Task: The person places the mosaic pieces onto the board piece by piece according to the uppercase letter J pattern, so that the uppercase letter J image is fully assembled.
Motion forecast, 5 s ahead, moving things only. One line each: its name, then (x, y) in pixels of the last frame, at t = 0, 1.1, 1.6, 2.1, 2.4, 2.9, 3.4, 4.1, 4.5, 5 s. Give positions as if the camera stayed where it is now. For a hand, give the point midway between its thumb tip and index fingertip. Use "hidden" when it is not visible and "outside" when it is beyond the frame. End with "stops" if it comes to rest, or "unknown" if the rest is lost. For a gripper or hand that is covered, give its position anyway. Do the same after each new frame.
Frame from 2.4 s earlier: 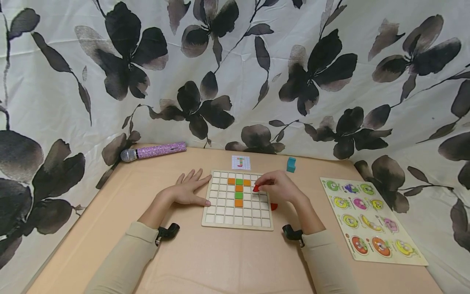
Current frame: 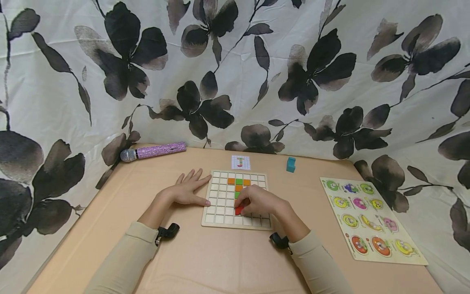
right hand: (235, 213) (234, 214) (234, 214) (237, 199) (244, 191) (255, 190) (266, 194) (273, 205) stops

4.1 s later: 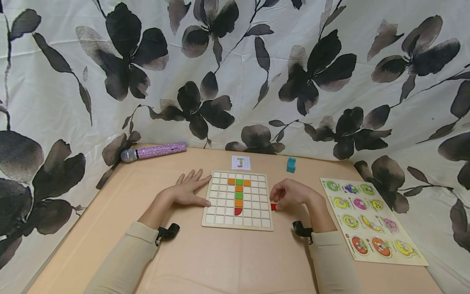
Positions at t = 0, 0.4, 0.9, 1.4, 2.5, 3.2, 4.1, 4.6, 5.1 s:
red quarter-circle mosaic piece: (274, 207) (273, 206) (273, 207) (274, 207) (268, 198) (254, 195) (239, 197) (233, 202) (229, 209)
right hand: (273, 206) (273, 208) (273, 208) (273, 207) (268, 198) (254, 197) (239, 201) (233, 207) (229, 213)

